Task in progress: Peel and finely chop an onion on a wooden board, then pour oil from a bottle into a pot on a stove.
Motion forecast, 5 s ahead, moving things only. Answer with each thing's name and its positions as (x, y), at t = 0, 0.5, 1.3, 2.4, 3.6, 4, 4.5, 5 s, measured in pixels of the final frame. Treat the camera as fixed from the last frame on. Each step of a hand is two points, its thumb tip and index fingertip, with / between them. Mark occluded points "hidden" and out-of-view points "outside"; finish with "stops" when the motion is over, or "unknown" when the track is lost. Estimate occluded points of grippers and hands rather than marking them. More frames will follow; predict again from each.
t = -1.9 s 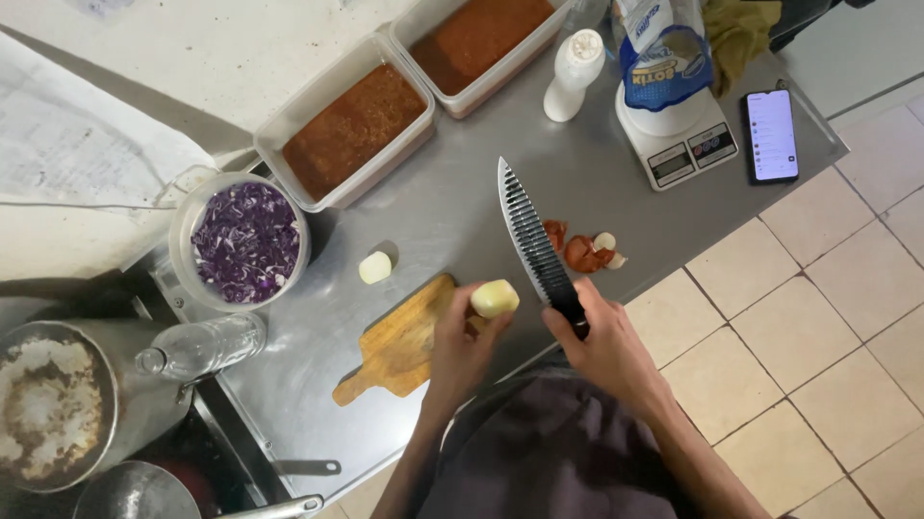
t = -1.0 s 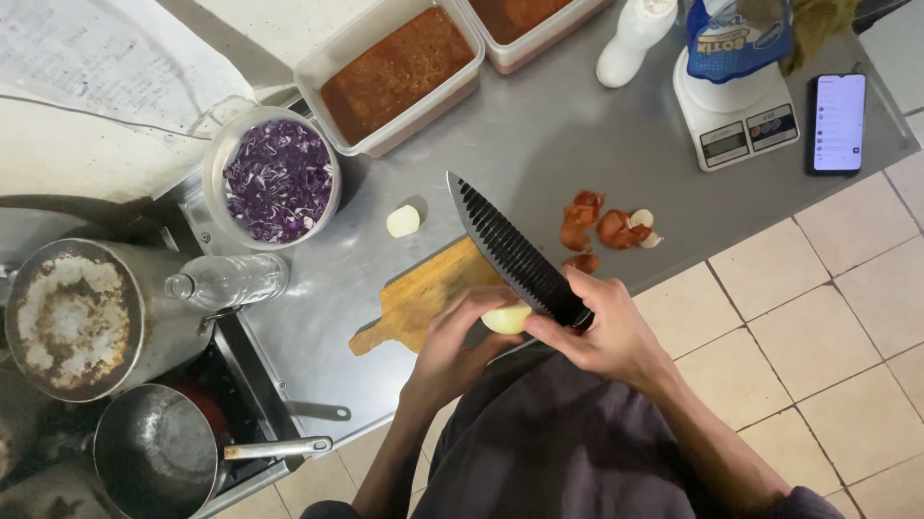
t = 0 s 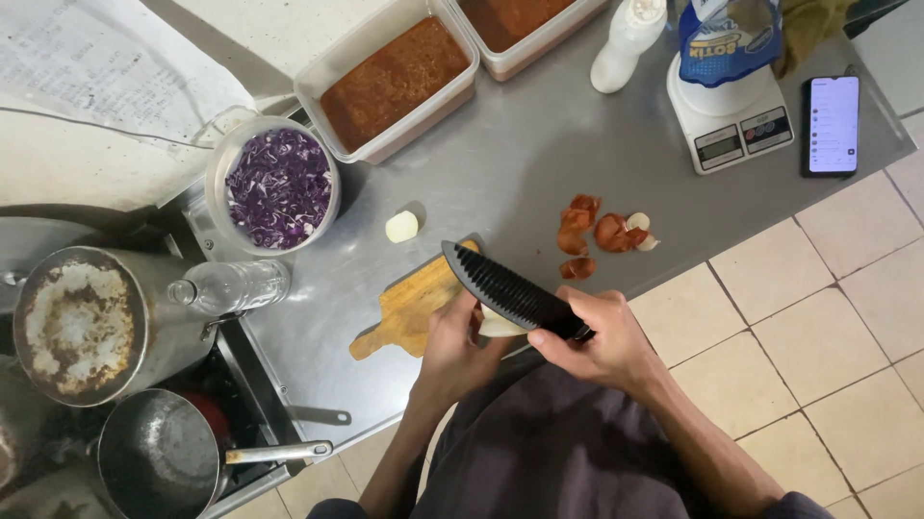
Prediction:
black kitchen knife: (521, 297) (553, 247) (567, 270) (540, 257) (549, 275) (590, 219) (618, 193) (596, 230)
onion half: (500, 323) (524, 314) (513, 311) (520, 292) (508, 280) (444, 301) (422, 305) (414, 314)
thin greenish onion layer: hidden (530, 299) (562, 321) (585, 257) stops
pale white onion layer: hidden hidden hidden hidden (536, 324) (578, 237) (587, 213) (547, 246)
left hand: (522, 325)/(504, 293) (525, 333)/(529, 292) (521, 322)/(523, 293) (524, 315)/(517, 273) (490, 276)/(495, 265) (454, 306)/(432, 288) (438, 317)/(416, 293) (426, 324)/(407, 304)
right hand: (532, 332)/(559, 327) (555, 299)/(561, 287) (564, 312)/(560, 298) (538, 310)/(555, 284) (555, 321)/(563, 310) (577, 252)/(595, 236) (597, 217)/(607, 226) (580, 256)/(585, 255)

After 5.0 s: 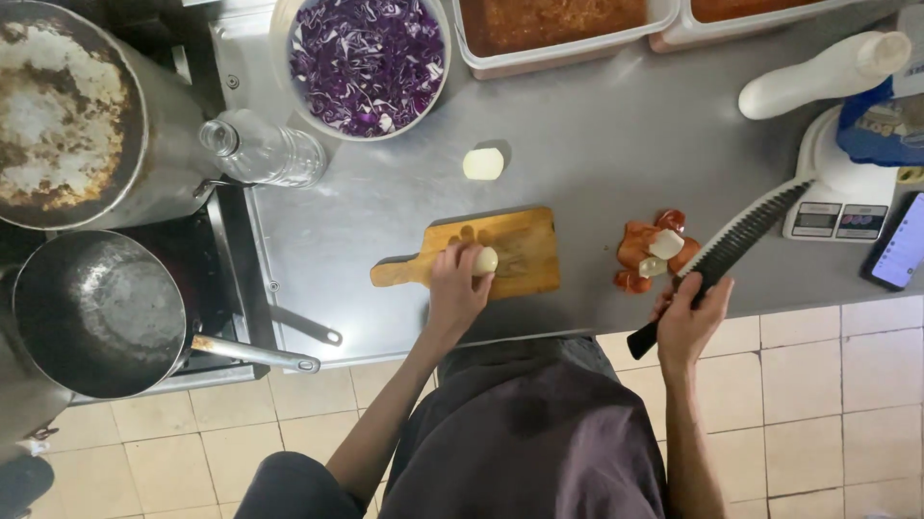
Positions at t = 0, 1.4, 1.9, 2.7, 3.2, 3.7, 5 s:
black kitchen knife: (725, 252) (552, 299) (552, 297) (555, 296) (566, 293) (548, 295) (548, 302)
onion half: (482, 261) (496, 266) (496, 265) (493, 256) (504, 252) stops
left hand: (490, 276)/(481, 248) (501, 286)/(498, 263) (503, 284)/(498, 261) (488, 284)/(502, 259) (509, 280)/(512, 258) (487, 283)/(499, 255) (495, 279)/(497, 264)
right hand: (695, 271)/(696, 271) (598, 342)/(591, 321) (596, 330)/(592, 313) (597, 331)/(587, 307) (584, 321)/(588, 306) (585, 335)/(584, 310) (592, 339)/(585, 321)

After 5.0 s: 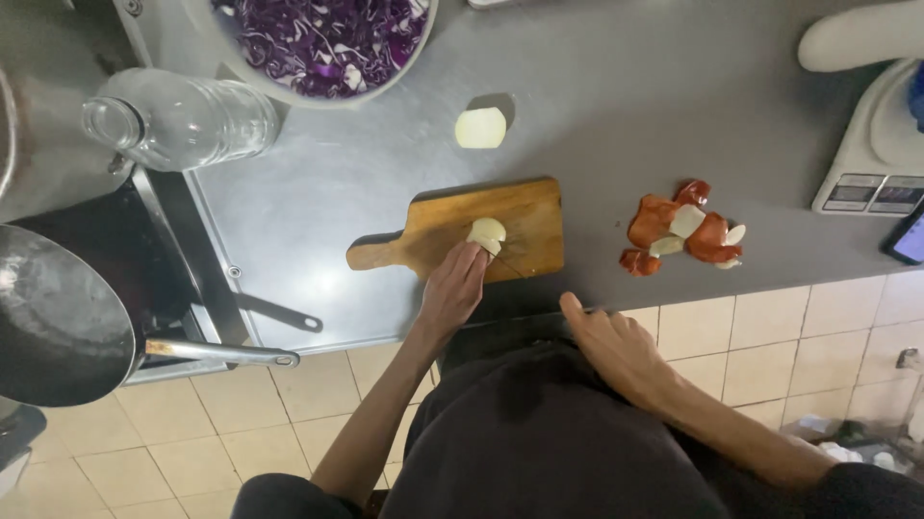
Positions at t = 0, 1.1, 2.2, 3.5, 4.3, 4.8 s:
black kitchen knife: (540, 287) (540, 285) (544, 284) (525, 278) (506, 218) (510, 249)
left hand: (482, 265)/(484, 250) (474, 266)/(485, 251) (474, 266)/(481, 245) (471, 252)/(497, 217) (484, 270)/(485, 241) (479, 268)/(484, 239)
right hand: (589, 325)/(581, 306) (578, 320)/(578, 307) (583, 322)/(579, 308) (570, 315)/(571, 306) (513, 259)/(524, 219) (521, 292)/(529, 252)

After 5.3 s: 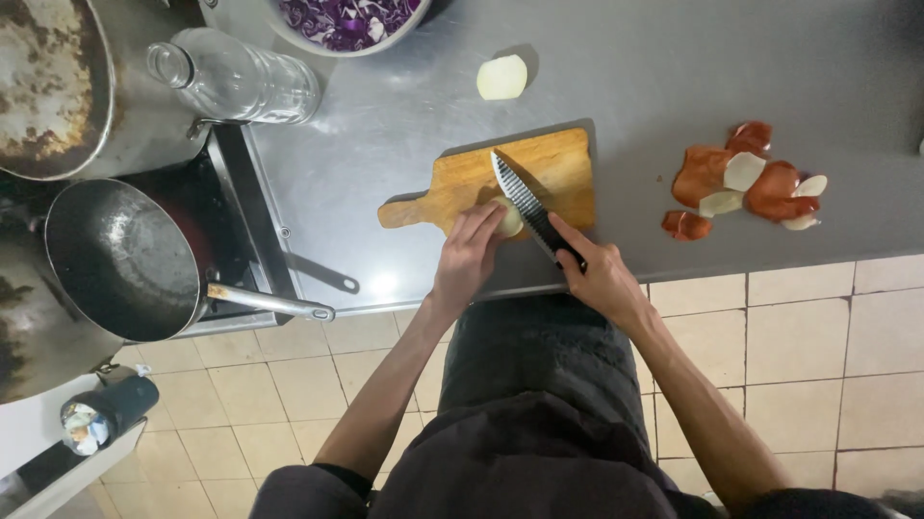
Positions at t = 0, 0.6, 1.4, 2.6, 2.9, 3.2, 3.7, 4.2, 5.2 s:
black kitchen knife: (531, 211) (530, 210) (512, 219) (634, 289) (545, 232) (567, 221) (555, 223) (552, 230) (545, 225)
onion half: (505, 218) (504, 216) (505, 217) (517, 221) (520, 222) (525, 213) (514, 212) (521, 217) (523, 205)
right hand: (560, 254)/(552, 208) (566, 248)/(546, 207) (529, 256)/(527, 213) (643, 352)/(649, 299) (572, 292)/(571, 249) (587, 276)/(588, 242) (585, 274)/(586, 247) (583, 280)/(586, 252) (576, 272)/(587, 263)

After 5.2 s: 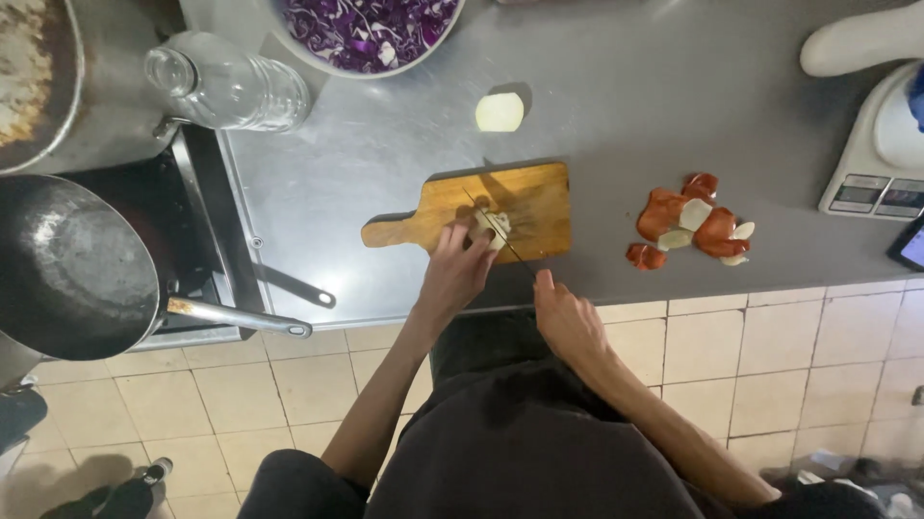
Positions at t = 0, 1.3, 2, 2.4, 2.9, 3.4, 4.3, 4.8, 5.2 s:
black kitchen knife: (510, 248) (508, 237) (490, 217) (505, 242) (494, 229) (481, 220) (488, 234) (477, 220) (488, 220)
left hand: (495, 258)/(491, 240) (491, 247)/(492, 224) (488, 246)/(491, 224) (491, 247)/(487, 230) (488, 247)/(486, 230) (484, 246)/(481, 229) (478, 240)/(474, 229) (478, 240)/(474, 229) (485, 245)/(481, 225)
right hand: (538, 293)/(548, 286) (535, 277)/(538, 267) (519, 258)/(522, 247) (535, 287)/(542, 281) (529, 283)/(537, 277) (519, 263)/(524, 254) (523, 281)/(530, 273) (506, 262)/(509, 244) (517, 260)/(523, 249)

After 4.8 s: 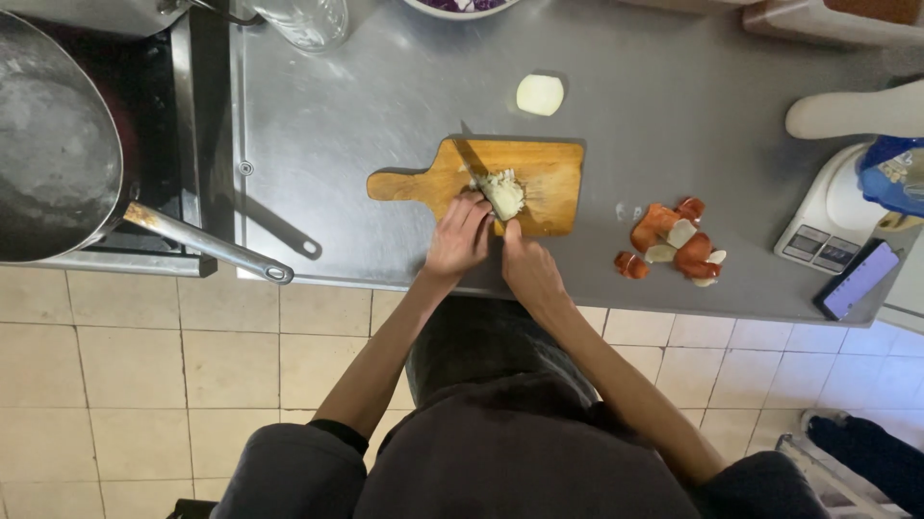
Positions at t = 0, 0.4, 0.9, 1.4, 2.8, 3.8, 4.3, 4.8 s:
black kitchen knife: (487, 199) (500, 200) (503, 208) (512, 217) (504, 204) (497, 199) stops
onion half: (502, 195) (510, 195) (516, 188) (518, 199) stops
right hand: (508, 244)/(513, 227) (521, 243)/(528, 234) (532, 257)/(535, 245) (536, 259)/(545, 254) (534, 261)/(535, 241) (520, 246)/(526, 219) (526, 260)/(529, 237) (521, 253)/(525, 230)

